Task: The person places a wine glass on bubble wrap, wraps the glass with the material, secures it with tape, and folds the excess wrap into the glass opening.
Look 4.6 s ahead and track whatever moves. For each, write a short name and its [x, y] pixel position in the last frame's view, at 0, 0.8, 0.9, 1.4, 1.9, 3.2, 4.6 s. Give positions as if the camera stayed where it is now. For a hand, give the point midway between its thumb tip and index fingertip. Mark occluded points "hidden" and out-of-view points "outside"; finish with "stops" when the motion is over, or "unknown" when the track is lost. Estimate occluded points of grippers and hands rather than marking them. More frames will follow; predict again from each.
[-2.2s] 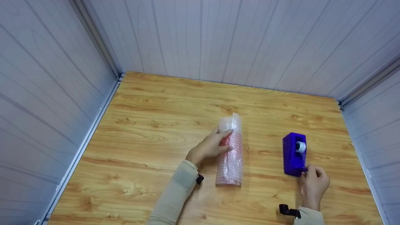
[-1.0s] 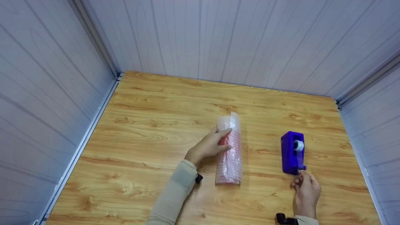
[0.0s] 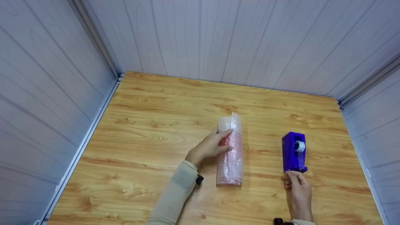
piece of clear tape: [288, 173] [271, 162] [268, 160] [258, 151] [234, 137] hidden hidden
right hand: [284, 170] [270, 159] [267, 156] [255, 146] [235, 137] [231, 136] [232, 134]

